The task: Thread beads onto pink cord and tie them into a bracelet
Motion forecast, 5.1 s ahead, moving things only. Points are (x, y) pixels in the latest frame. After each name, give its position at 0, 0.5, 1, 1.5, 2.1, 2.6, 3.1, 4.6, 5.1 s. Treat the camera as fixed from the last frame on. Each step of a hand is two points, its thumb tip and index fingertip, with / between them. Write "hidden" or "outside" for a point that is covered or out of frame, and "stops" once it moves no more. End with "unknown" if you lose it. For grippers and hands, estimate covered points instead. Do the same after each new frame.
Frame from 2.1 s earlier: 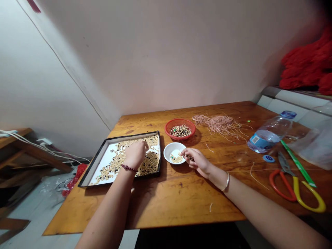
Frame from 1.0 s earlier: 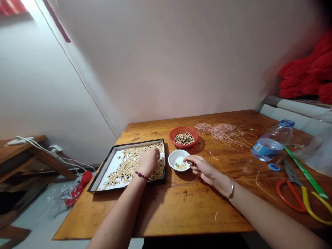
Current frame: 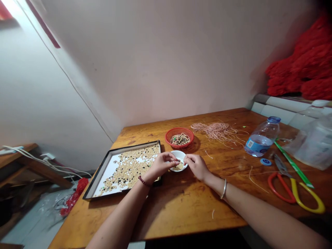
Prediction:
left hand: (180, 165)/(177, 162) (180, 163)/(178, 161) (181, 164)/(179, 162) (180, 162)/(180, 163) (178, 164)/(176, 156) (150, 159)/(150, 162) (152, 157)/(151, 160) (181, 163)/(176, 160) (181, 162)/(175, 160)

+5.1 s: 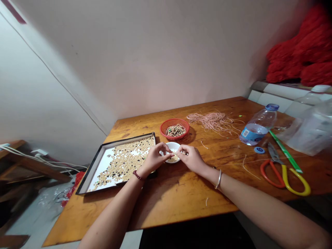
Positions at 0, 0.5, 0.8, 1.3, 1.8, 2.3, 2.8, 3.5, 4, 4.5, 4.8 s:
pink cord strung with beads: (182, 153) (182, 154) (180, 153) (179, 153) (178, 153) (177, 152) (175, 151) (175, 152) (177, 152) (180, 151) (180, 151)
left hand: (175, 155)/(169, 153) (161, 145)/(159, 144) (143, 149)/(141, 149) (151, 152)/(151, 152) (153, 154)/(153, 155) (170, 150)/(170, 151) (175, 152)/(175, 152) stops
right hand: (177, 152)/(179, 156) (177, 147)/(176, 155) (177, 146)/(174, 155) (176, 151)/(177, 154) (176, 150)/(176, 155) (176, 150)/(179, 154) (176, 150)/(177, 154) (176, 151)/(176, 154) (176, 150)/(177, 154) (180, 146)/(180, 150) (180, 147)/(180, 150)

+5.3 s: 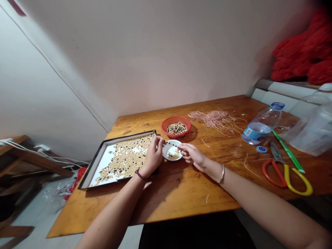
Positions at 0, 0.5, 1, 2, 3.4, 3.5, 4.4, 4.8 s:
pink cord strung with beads: (174, 145) (172, 145) (173, 146) (173, 142) (182, 142) (182, 143) (182, 147) (183, 147)
left hand: (163, 139)/(164, 143) (165, 139)/(166, 142) (168, 141)/(168, 141) (174, 148)/(174, 144) (178, 150)/(179, 150) (178, 149)/(178, 152) (176, 149)/(176, 154) (175, 149)/(175, 155)
right hand: (178, 145)/(180, 150) (174, 149)/(178, 152) (174, 149)/(177, 152) (174, 151)/(175, 154) (186, 136)/(185, 138) (186, 136)/(186, 137) (187, 135)/(180, 137) (186, 135)/(181, 139)

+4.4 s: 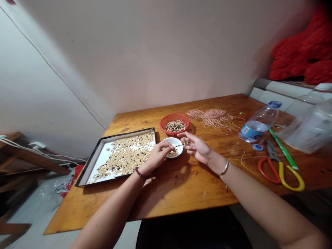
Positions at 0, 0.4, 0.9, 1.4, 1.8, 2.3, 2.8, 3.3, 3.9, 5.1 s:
left hand: (174, 147)/(174, 152) (173, 147)/(174, 153) (172, 147)/(173, 152) (172, 147)/(173, 153) (174, 147)/(174, 153) (173, 146)/(174, 152) (173, 144)/(174, 150) (172, 146)/(171, 146) (170, 147)/(170, 146) (172, 149)/(170, 151)
right hand: (185, 133)/(179, 135) (185, 133)/(179, 136) (185, 133)/(179, 137) (185, 133)/(179, 138) (185, 133)/(180, 137) (188, 133)/(183, 136) (185, 135)/(188, 139) (184, 133)/(188, 140) (184, 134)/(187, 140) (185, 134)/(179, 137)

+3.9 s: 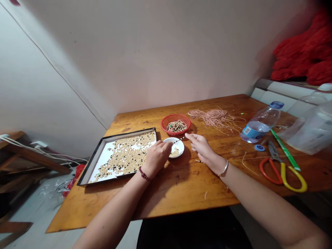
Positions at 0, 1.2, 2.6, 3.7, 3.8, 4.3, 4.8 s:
pink cord strung with beads: (181, 140) (182, 145) (176, 143) (177, 144) (178, 143) (181, 143) (184, 146)
left hand: (171, 147)/(171, 145) (173, 149)/(172, 151) (162, 143)/(165, 145) (164, 144)/(166, 145) (163, 144)/(165, 145) (163, 144)/(166, 143) (168, 145)/(169, 145)
right hand: (185, 134)/(188, 140) (186, 134)/(180, 137) (178, 144)/(179, 146) (181, 142)/(183, 148) (182, 141)/(183, 147) (191, 137)/(187, 145) (183, 135)/(178, 143)

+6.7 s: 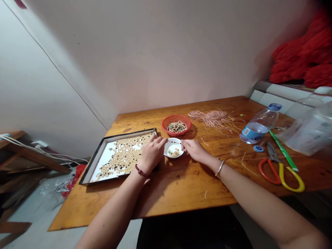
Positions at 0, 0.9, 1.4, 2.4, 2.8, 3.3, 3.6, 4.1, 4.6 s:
pink cord strung with beads: (181, 145) (179, 144) (181, 143) (184, 144) (182, 143) (186, 147) (184, 144) (186, 147) (189, 146)
left hand: (165, 144)/(167, 144) (167, 146)/(169, 144) (165, 144)/(167, 143) (164, 143)/(166, 143) (167, 144)/(168, 145) (163, 142)/(165, 143) (164, 144)/(166, 143) (163, 142)/(165, 143) (161, 139)/(161, 140)
right hand: (181, 140)/(182, 150) (180, 142)/(179, 147) (183, 139)/(183, 149) (186, 137)/(186, 146) (179, 143)/(177, 142) (188, 136)/(186, 142) (180, 142)/(180, 142) (185, 136)/(181, 139) (185, 140)/(184, 145)

